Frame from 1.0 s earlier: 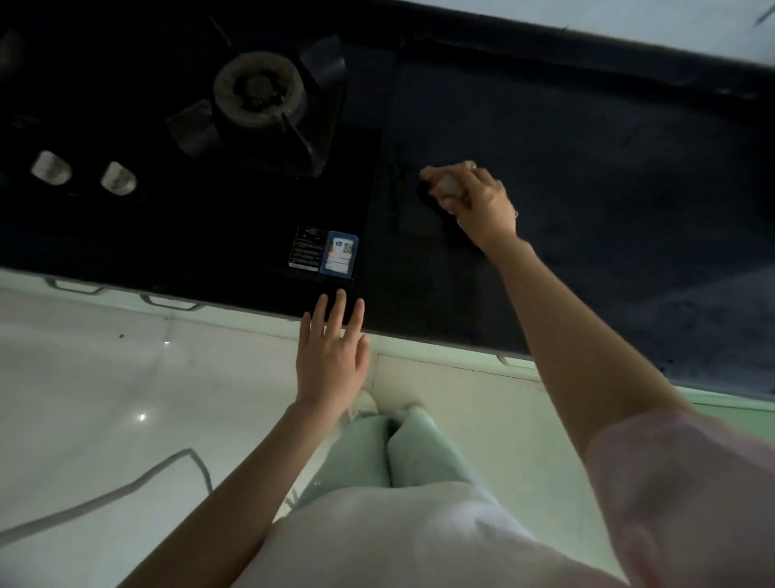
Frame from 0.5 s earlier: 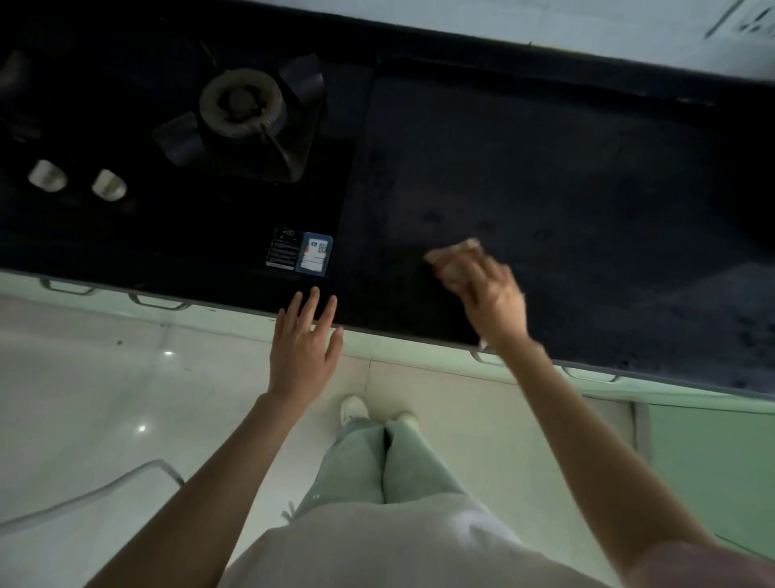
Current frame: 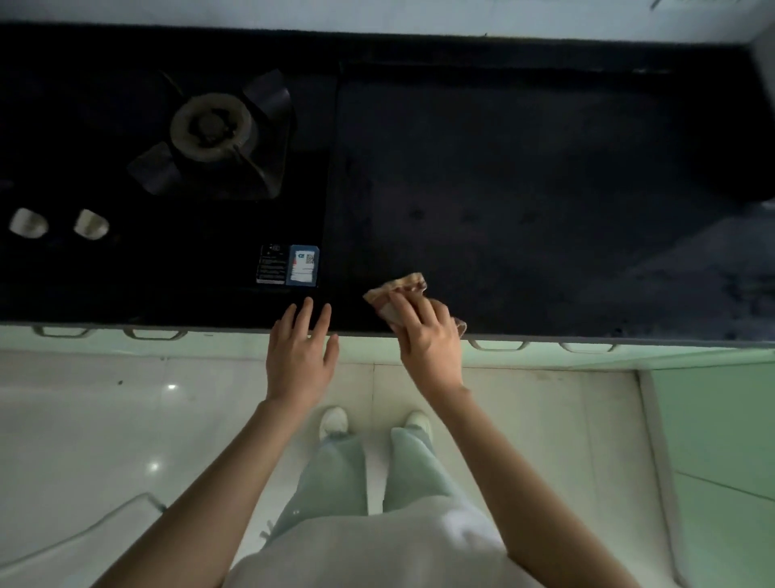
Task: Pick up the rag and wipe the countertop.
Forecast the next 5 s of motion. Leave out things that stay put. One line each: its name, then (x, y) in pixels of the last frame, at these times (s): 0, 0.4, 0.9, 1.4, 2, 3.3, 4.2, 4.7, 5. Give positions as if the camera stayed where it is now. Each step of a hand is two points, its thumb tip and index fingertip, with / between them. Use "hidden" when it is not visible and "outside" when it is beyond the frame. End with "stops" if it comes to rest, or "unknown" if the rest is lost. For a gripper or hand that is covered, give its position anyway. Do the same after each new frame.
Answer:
crumpled beige rag: (397, 299) (514, 258) (348, 239) (340, 292) (463, 276) (629, 288) (590, 295) (454, 299) (276, 361)
left hand: (333, 337)/(322, 317) (303, 348)/(304, 321) (296, 353)/(300, 323) (294, 353)/(301, 325) (349, 344)/(355, 319) (472, 337)/(464, 312) (465, 314)/(464, 285) (362, 362)/(346, 335) (208, 452)/(179, 425)
right hand: (401, 324)/(399, 296) (512, 275)/(523, 251) (351, 258)/(350, 230) (346, 314)/(344, 287) (457, 293)/(468, 269) (619, 308)/(631, 283) (584, 318)/(597, 281) (465, 322)/(456, 283) (296, 377)/(269, 346)

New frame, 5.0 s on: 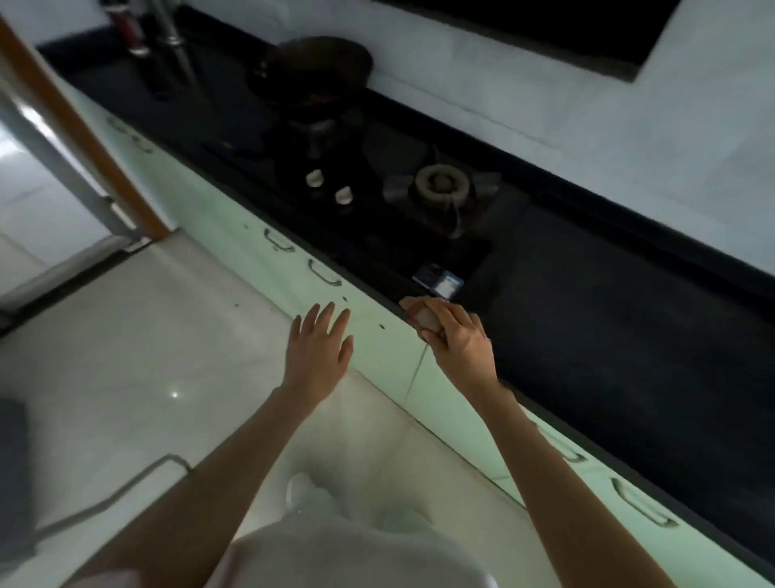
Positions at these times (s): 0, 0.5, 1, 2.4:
crumpled beige rag: (424, 315) (221, 234) (160, 169) (82, 51)
left hand: (344, 342)/(340, 316) (146, 284)/(137, 267) (90, 214)/(79, 204) (18, 78)/(18, 85)
right hand: (426, 334)/(427, 303) (232, 254)/(224, 224) (167, 179)/(162, 158) (86, 58)/(83, 45)

